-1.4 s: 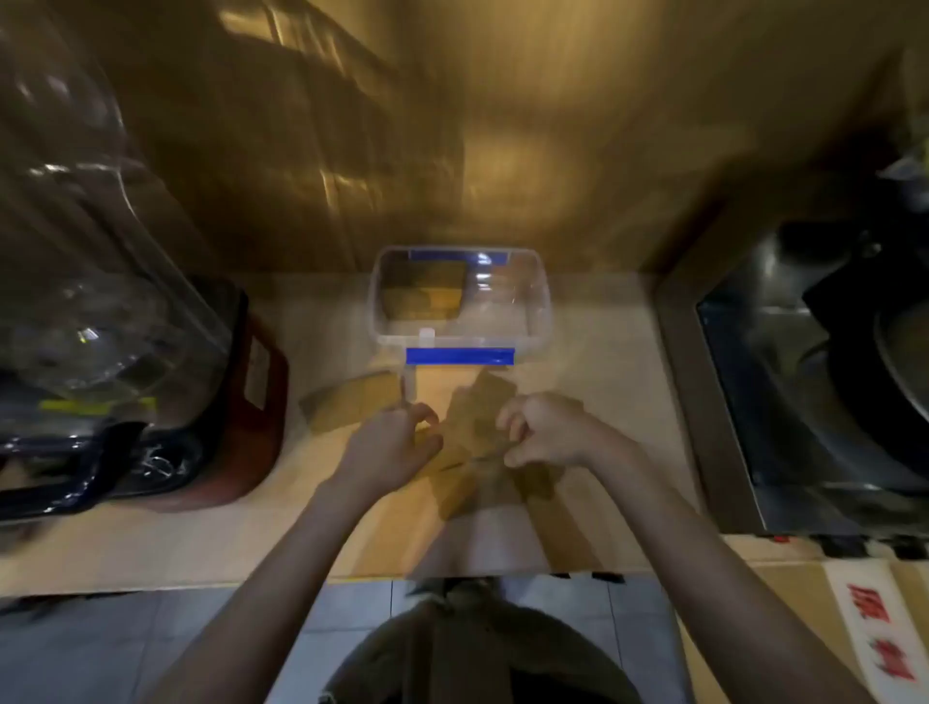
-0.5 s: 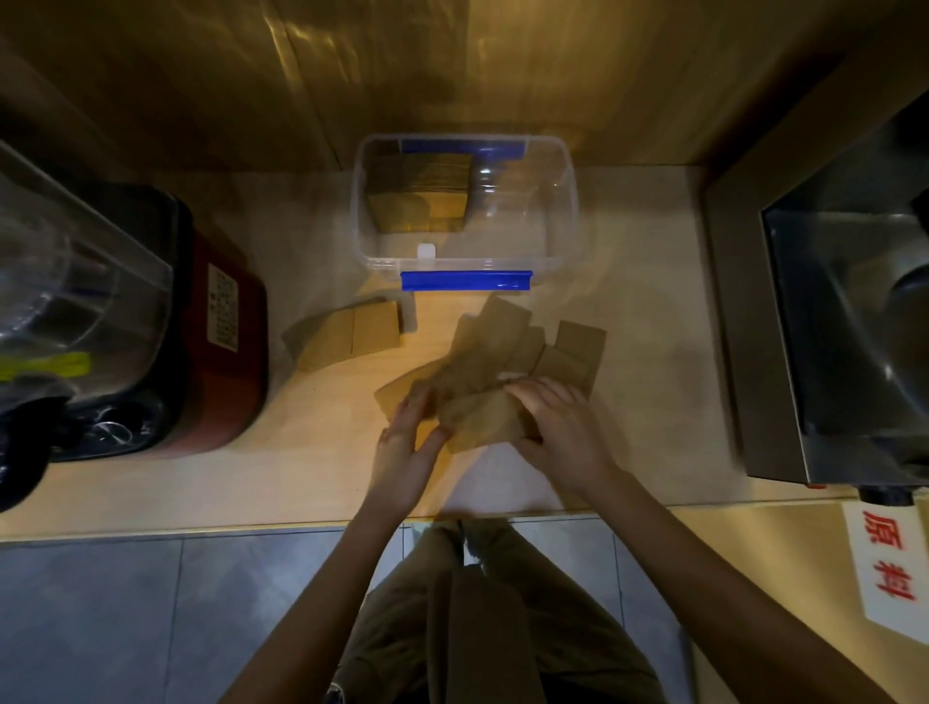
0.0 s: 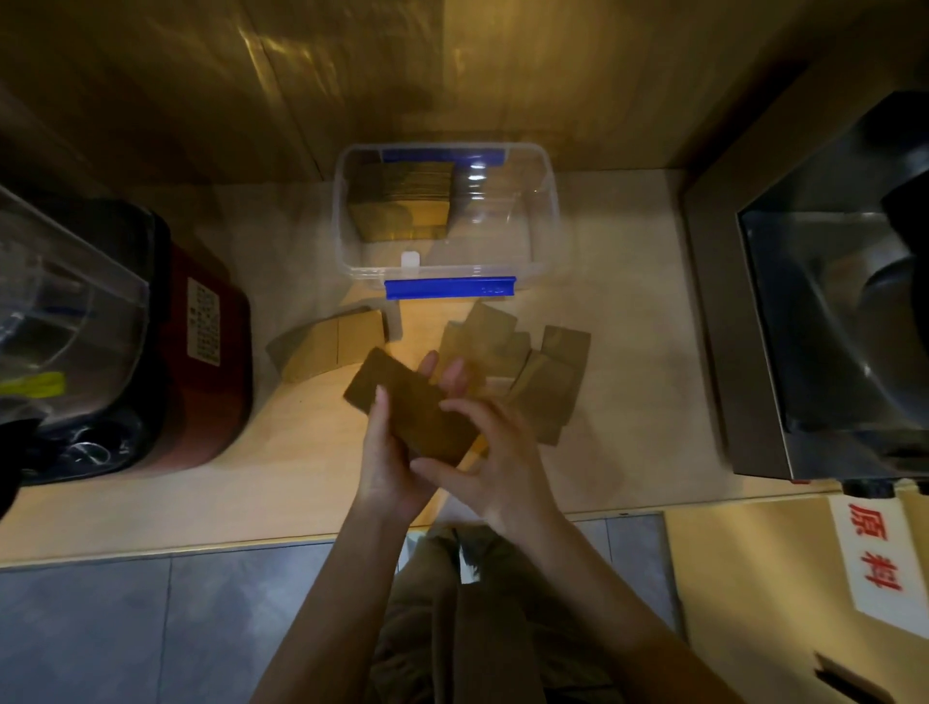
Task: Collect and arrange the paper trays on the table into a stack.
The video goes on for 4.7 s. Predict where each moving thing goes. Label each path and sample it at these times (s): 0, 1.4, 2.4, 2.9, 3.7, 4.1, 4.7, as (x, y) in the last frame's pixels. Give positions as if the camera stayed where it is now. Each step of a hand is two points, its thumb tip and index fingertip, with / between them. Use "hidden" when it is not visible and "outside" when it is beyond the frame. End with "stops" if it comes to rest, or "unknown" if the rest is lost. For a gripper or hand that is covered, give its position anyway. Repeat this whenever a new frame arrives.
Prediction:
brown paper tray (base of gathered stack): (411, 406) (404, 418) (369, 406) (398, 423) (425, 455) (428, 461) (449, 432)
brown paper tray: (485, 334) (514, 338) (480, 334) (421, 398) hidden hidden hidden
brown paper tray: hidden hidden (532, 408) (532, 408) (503, 410) (502, 412) (506, 364)
left hand: (395, 380)/(444, 357) (376, 369)/(440, 366) (337, 358)/(406, 355) (359, 379)/(430, 369) (411, 413)/(444, 409) (413, 417)/(447, 411) (424, 384)/(471, 384)
right hand: (411, 464)/(436, 401) (472, 367)/(539, 352) (438, 354)/(512, 344) (415, 459)/(438, 375) (519, 438)/(520, 378) (524, 435)/(518, 382) (495, 409)/(522, 368)

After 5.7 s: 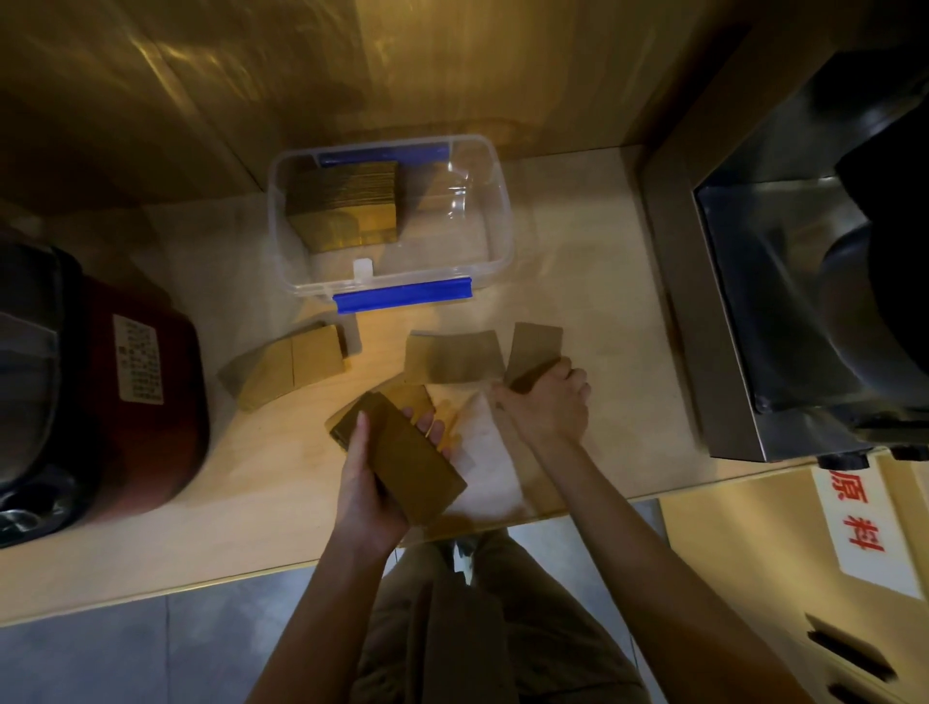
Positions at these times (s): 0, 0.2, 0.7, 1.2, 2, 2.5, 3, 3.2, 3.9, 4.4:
brown paper tray (base of gathered stack): (401, 457) (390, 462) (383, 464) (359, 484) (318, 523) (303, 537) (310, 517) (329, 500) (351, 458) (347, 451)
brown paper tray: (531, 356) (531, 355) (518, 346) (373, 445) hidden hidden hidden hidden hidden hidden
brown paper tray: (399, 396) (399, 396) (399, 396) (399, 396) (364, 424) (356, 426) (315, 422) (327, 461) hidden hidden
brown paper tray: (454, 357) (454, 357) (454, 357) (454, 357) (454, 357) (454, 357) (454, 357) (454, 357) (431, 364) (432, 356)
left hand: (374, 416)/(420, 408) (361, 421)/(409, 413) (347, 424)/(401, 411) (310, 465)/(392, 423) (282, 488)/(329, 466) (258, 507)/(310, 478) (259, 496)/(328, 456) (271, 471)/(345, 434) (319, 421)/(364, 402) (313, 413)/(361, 397)
right hand: (491, 381)/(563, 364) (488, 384)/(565, 362) (486, 388)/(543, 344) (380, 510)/(392, 424) (380, 438)/(357, 384) (375, 442)/(345, 391) (312, 466)/(327, 411) (319, 494)/(337, 437) (434, 383)/(426, 335) (422, 382)/(440, 327)

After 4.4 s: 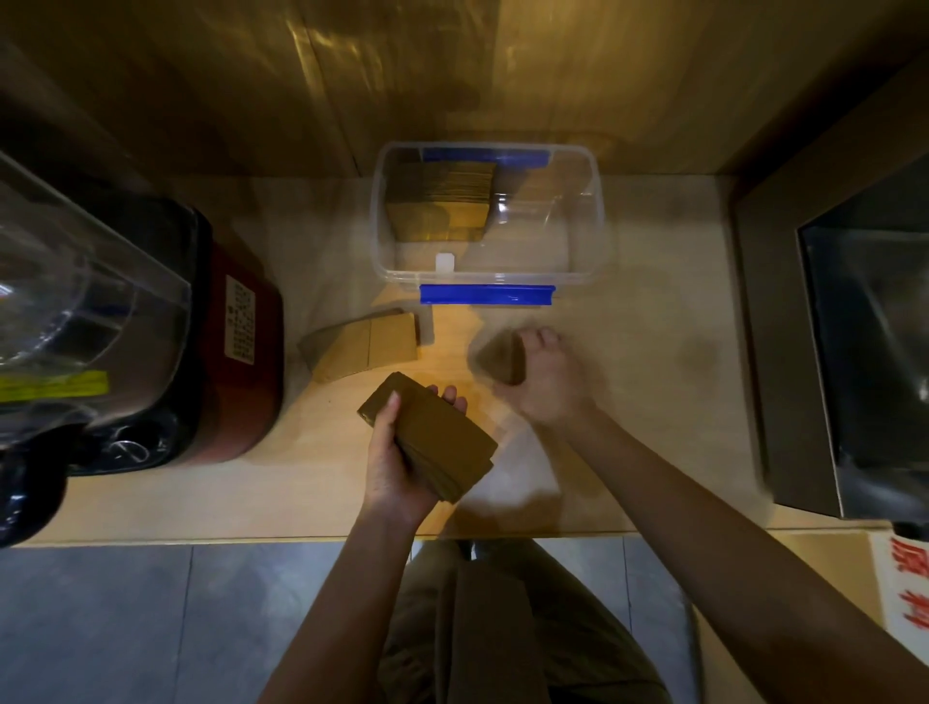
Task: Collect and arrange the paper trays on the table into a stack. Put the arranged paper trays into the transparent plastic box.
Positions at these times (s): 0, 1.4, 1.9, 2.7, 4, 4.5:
brown paper tray (base of gathered stack): (428, 437) (446, 425) (489, 403) (506, 394) (360, 347) (354, 343)
brown paper tray: (505, 357) (449, 417) hidden hidden hidden hidden
left hand: (406, 395)/(443, 387) (439, 403)/(477, 380) (471, 408)/(457, 358) (472, 412)/(461, 362) (314, 347)/(297, 349) (306, 346)/(302, 356)
right hand: (492, 382)/(515, 330) (473, 433)/(502, 390) (517, 442)/(527, 422) (534, 410)/(558, 361) (395, 323)/(393, 333) (388, 323)/(392, 320)

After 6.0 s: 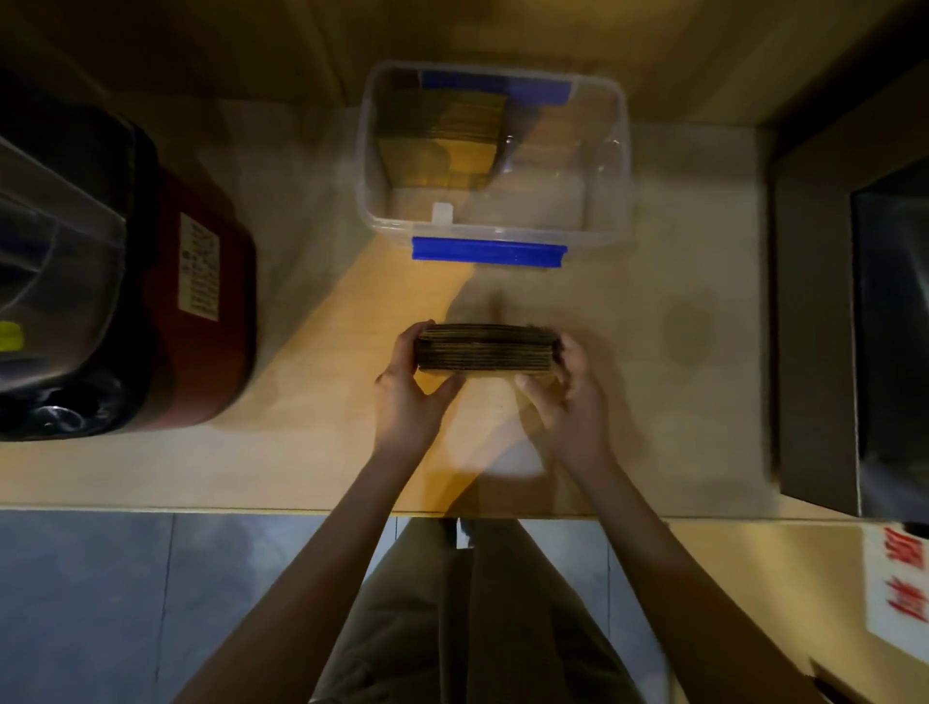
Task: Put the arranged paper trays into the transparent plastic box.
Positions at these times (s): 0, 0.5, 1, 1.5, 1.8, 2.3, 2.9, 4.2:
brown paper tray (base of gathered stack): (486, 348) (485, 339) (482, 344) (486, 340) (482, 300) (454, 178) (456, 186) (440, 170)
small stack of brown paper trays: (486, 338) (485, 328) (483, 332) (486, 329) (482, 287) (455, 157) (456, 172) (440, 155)
left hand: (464, 374)/(429, 321) (463, 378)/(424, 312) (451, 373)/(420, 319) (439, 361)/(433, 316) (431, 319)/(427, 277) (401, 200)/(386, 145) (396, 179)/(382, 142) (381, 177)/(378, 126)
right hand: (518, 377)/(540, 328) (507, 377)/(537, 322) (512, 378)/(537, 329) (523, 374)/(539, 332) (516, 336)/(529, 287) (507, 205)/(518, 153) (485, 215)/(490, 174) (472, 196)/(475, 178)

